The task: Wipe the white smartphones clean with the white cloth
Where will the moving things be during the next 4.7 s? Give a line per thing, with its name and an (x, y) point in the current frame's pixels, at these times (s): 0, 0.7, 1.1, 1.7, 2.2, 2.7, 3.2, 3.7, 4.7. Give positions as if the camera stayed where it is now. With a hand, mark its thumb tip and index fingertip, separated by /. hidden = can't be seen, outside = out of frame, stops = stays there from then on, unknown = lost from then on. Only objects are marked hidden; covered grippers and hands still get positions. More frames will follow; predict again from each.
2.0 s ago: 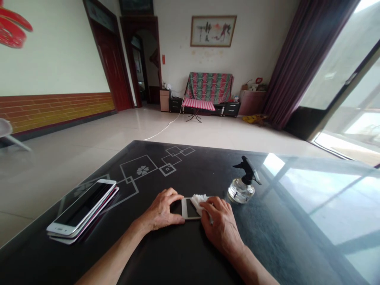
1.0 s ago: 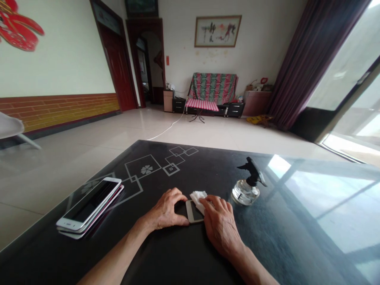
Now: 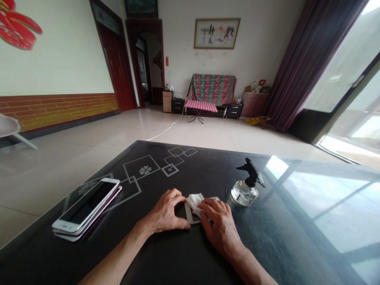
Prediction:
white cloth: (195, 203) (204, 202) (204, 206) (206, 205) (201, 207) (205, 206) (203, 200) (200, 203) (198, 203)
right hand: (204, 212)/(197, 208) (211, 211)/(207, 209) (210, 216)/(207, 216) (213, 214)/(211, 214) (208, 220)/(204, 219) (215, 216)/(211, 215) (212, 212)/(205, 205) (211, 214)/(203, 209) (207, 214)/(201, 208)

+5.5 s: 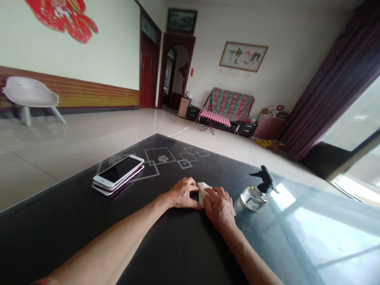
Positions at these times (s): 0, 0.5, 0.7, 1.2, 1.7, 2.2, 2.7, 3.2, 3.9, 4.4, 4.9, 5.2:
white cloth: (203, 191) (202, 194) (202, 197) (202, 194) (210, 202) (216, 194) (219, 196) (223, 195) (213, 201) (219, 201) (225, 198) (213, 200)
left hand: (200, 210)/(202, 195) (191, 198)/(198, 195) (187, 192)/(198, 193) (188, 189)/(198, 192) (192, 192)/(200, 191) (203, 209)/(202, 190) (200, 210)/(203, 191) (200, 210)/(202, 191) (197, 209)/(202, 191) stops
right hand: (209, 197)/(204, 191) (208, 200)/(202, 196) (208, 202)/(203, 201) (209, 199)/(203, 195) (218, 209)/(211, 205) (223, 202)/(218, 195) (226, 202)/(220, 196) (229, 203)/(223, 197) (219, 211)/(212, 205) (226, 209)/(220, 205) (231, 207)/(225, 202) (219, 212)/(212, 205)

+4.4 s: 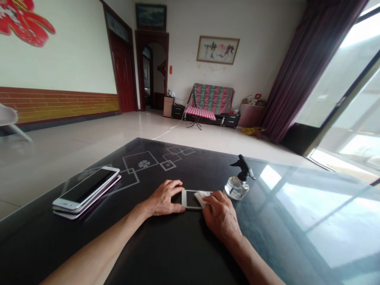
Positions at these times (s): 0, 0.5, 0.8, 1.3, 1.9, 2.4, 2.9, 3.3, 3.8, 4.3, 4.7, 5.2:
white cloth: (202, 197) (208, 193) (196, 198) (206, 193) (207, 189) (206, 188) (207, 193) (209, 189) (208, 194) (207, 188) (208, 191) (211, 189)
left hand: (183, 210)/(186, 191) (182, 210)/(185, 192) (181, 210)/(186, 191) (182, 209)/(186, 190) (181, 209)/(186, 190) (180, 209)/(186, 190) (180, 208)/(186, 191) (181, 204)/(188, 190) (180, 202)/(187, 188) stops
right hand: (210, 204)/(203, 201) (214, 201)/(208, 197) (202, 208)/(195, 203) (213, 200)/(206, 195) (214, 197)/(208, 190) (214, 195)/(209, 188) (216, 196)/(211, 195) (217, 195)/(211, 190) (217, 197)/(212, 197) (215, 193)/(210, 190) (215, 195)/(212, 196) (219, 193)/(213, 189)

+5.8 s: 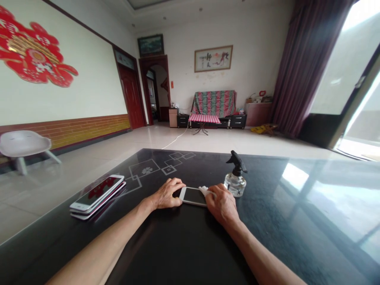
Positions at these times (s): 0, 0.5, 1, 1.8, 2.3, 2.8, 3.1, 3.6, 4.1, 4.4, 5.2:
white cloth: (204, 191) (205, 188) (205, 187) (206, 192) (196, 195) (189, 196) (189, 196) (193, 198) (189, 196) (194, 195) (199, 189)
left hand: (179, 200)/(188, 187) (181, 202)/(188, 190) (181, 200)/(188, 188) (182, 202)/(187, 190) (183, 202)/(187, 188) (184, 203)/(187, 188) (181, 201)/(187, 189) (179, 198)/(188, 190) (183, 204)/(188, 189) (187, 204)/(188, 187) (181, 202)/(186, 188)
right hand: (212, 193)/(207, 193) (214, 191)/(208, 189) (213, 191)/(208, 187) (214, 194)/(209, 193) (203, 199)/(196, 196) (198, 202)/(191, 197) (197, 202)/(190, 198) (203, 203)/(195, 200) (197, 202)/(188, 198) (203, 201)/(196, 199) (207, 191)/(201, 189)

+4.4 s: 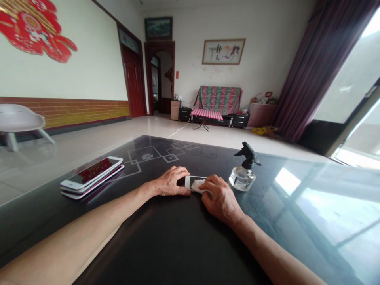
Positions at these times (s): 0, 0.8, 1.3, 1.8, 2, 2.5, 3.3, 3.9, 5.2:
white cloth: (198, 185) (204, 179) (195, 184) (194, 182) (196, 178) (197, 177) (200, 183) stops
left hand: (190, 194)/(192, 177) (184, 191)/(189, 177) (185, 192)/(189, 176) (182, 192)/(187, 175) stops
right hand: (207, 192)/(200, 189) (212, 182)/(205, 179) (205, 188)/(194, 184) (205, 185)/(196, 183) (205, 181)/(197, 178) (206, 181)/(198, 178) (208, 188)/(201, 184) (214, 186)/(208, 186) (213, 185)/(206, 186)

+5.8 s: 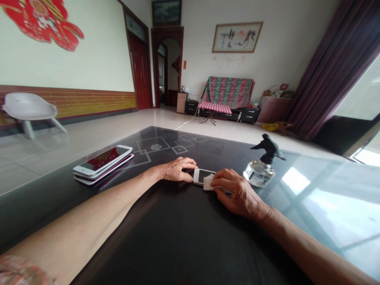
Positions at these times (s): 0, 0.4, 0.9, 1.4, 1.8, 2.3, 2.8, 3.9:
white cloth: (209, 182) (199, 181) (207, 183) (207, 182) (214, 184) (218, 181) (219, 174) (218, 183)
white smartphone: (208, 179) (208, 178) (209, 178) (209, 178) (202, 177) (202, 176) (203, 180) (213, 197)
left hand: (191, 180)/(198, 172) (192, 180)/(199, 172) (192, 180)/(198, 172) (199, 186)/(201, 172) (188, 185)/(194, 171) (185, 182)/(192, 169) (183, 183)/(195, 169) (192, 204)/(200, 181)
right hand: (219, 188)/(211, 187) (205, 187)/(196, 188) (215, 189)/(210, 192) (214, 189)/(207, 188) (222, 190)/(217, 192) (227, 186)/(223, 188) (228, 177)/(223, 178) (226, 184)/(220, 187)

